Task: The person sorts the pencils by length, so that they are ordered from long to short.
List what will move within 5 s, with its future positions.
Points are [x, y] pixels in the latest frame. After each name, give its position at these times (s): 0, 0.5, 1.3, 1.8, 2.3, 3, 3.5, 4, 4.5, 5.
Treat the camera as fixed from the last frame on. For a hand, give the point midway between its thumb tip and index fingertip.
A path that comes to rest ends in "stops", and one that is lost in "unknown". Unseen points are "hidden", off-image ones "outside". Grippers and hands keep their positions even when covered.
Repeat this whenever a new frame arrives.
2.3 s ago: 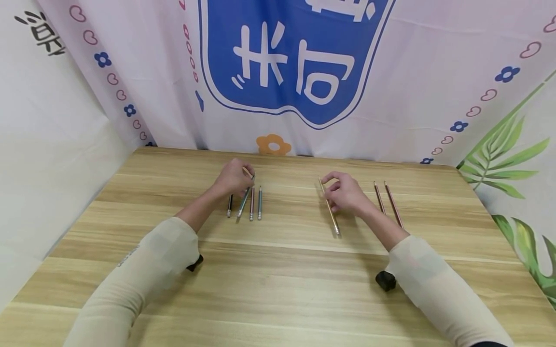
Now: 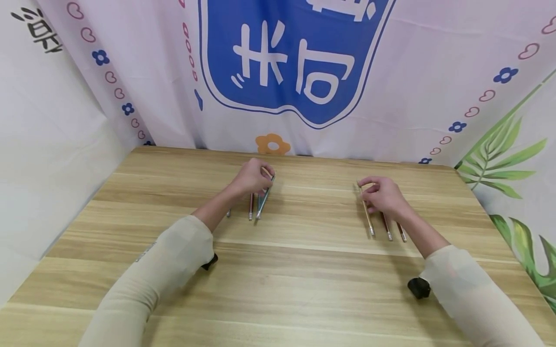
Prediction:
longer teal pencil: [264, 200] [270, 200] [276, 202] [282, 201] [291, 203] [304, 205] [311, 206] [319, 208] [326, 209] [335, 210]
left hand: [264, 182] [270, 182] [276, 183] [282, 185] [292, 186] [304, 188] [309, 190] [317, 193] [324, 193] [333, 195]

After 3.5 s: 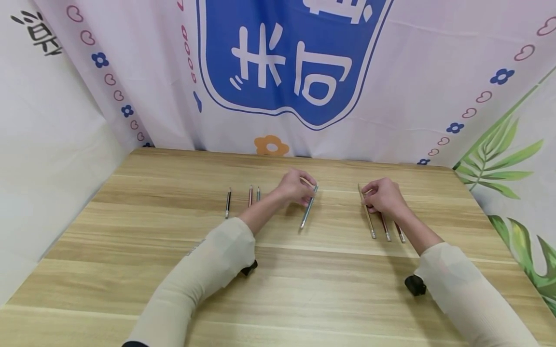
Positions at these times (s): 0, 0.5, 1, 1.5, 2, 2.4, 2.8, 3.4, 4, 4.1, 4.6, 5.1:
longer teal pencil: [309, 207] [317, 209] [324, 210] [334, 211] [340, 212] [346, 212] [348, 211] [351, 209] [353, 209] stops
left hand: [308, 191] [316, 194] [322, 194] [331, 196] [336, 196] [340, 195] [342, 193] [342, 193] [342, 195] [343, 195] [347, 196] [347, 197]

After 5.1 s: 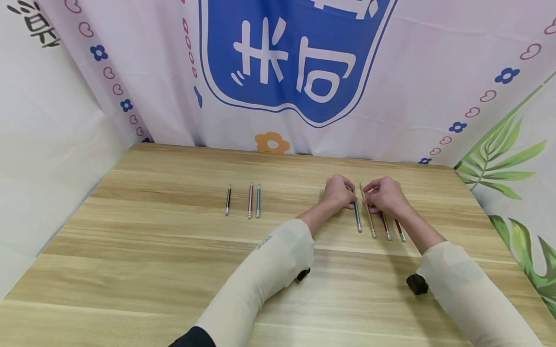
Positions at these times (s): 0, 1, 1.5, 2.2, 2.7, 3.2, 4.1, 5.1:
left hand: [348, 195] [342, 194] [331, 189] [309, 183] [290, 182] [273, 182] [256, 180] [239, 178]
right hand: [356, 196] [354, 196] [353, 197] [353, 194] [342, 192] [330, 192] [312, 193] [288, 194]

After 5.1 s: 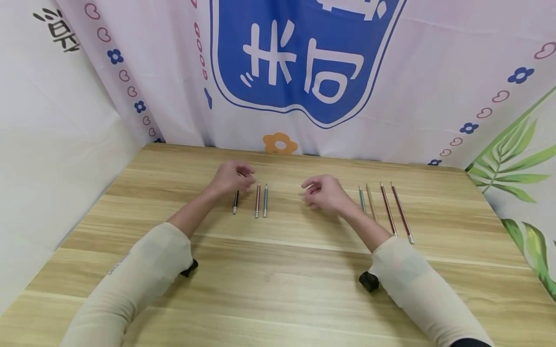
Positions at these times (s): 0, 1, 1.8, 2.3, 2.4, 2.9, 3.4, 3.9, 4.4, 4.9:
short red pencil: [257, 200] [257, 200] [257, 200] [255, 201] [255, 200] [250, 200] [249, 199] [251, 196] [257, 191] [270, 189]
left hand: [247, 178] [242, 184] [240, 182] [239, 181] [239, 181] [233, 179] [232, 178] [231, 177] [236, 177] [247, 177]
right hand: [295, 194] [265, 191] [253, 187] [251, 186] [250, 187] [246, 194] [245, 192] [245, 188] [248, 181] [258, 180]

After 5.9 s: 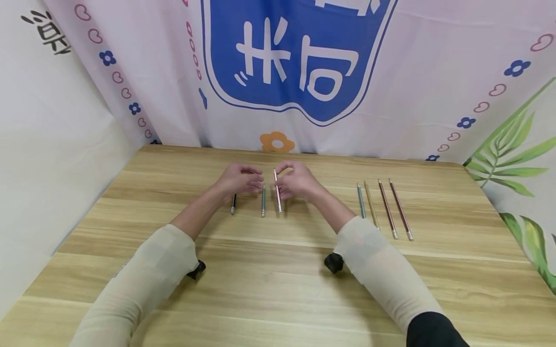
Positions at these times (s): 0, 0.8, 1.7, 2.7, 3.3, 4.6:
short red pencil: [277, 191] [291, 191] [316, 192] [334, 197] [341, 198] [350, 204]
left hand: [255, 176] [253, 180] [261, 191] [262, 189] [262, 189] [270, 189]
right hand: [268, 179] [281, 179] [306, 181] [323, 185] [331, 187] [338, 194]

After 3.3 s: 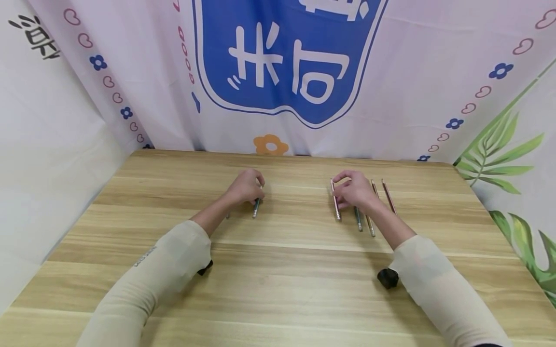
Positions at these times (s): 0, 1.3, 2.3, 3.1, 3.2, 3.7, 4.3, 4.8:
short red pencil: [335, 200] [344, 205] [343, 208] stops
short teal pencil: [258, 201] [267, 203] [281, 204] [298, 206] [300, 206] [309, 207] [316, 207] [322, 208]
left hand: [257, 192] [265, 192] [278, 192] [296, 194] [298, 194] [307, 194] [313, 194] [318, 196]
right hand: [325, 189] [332, 196] stops

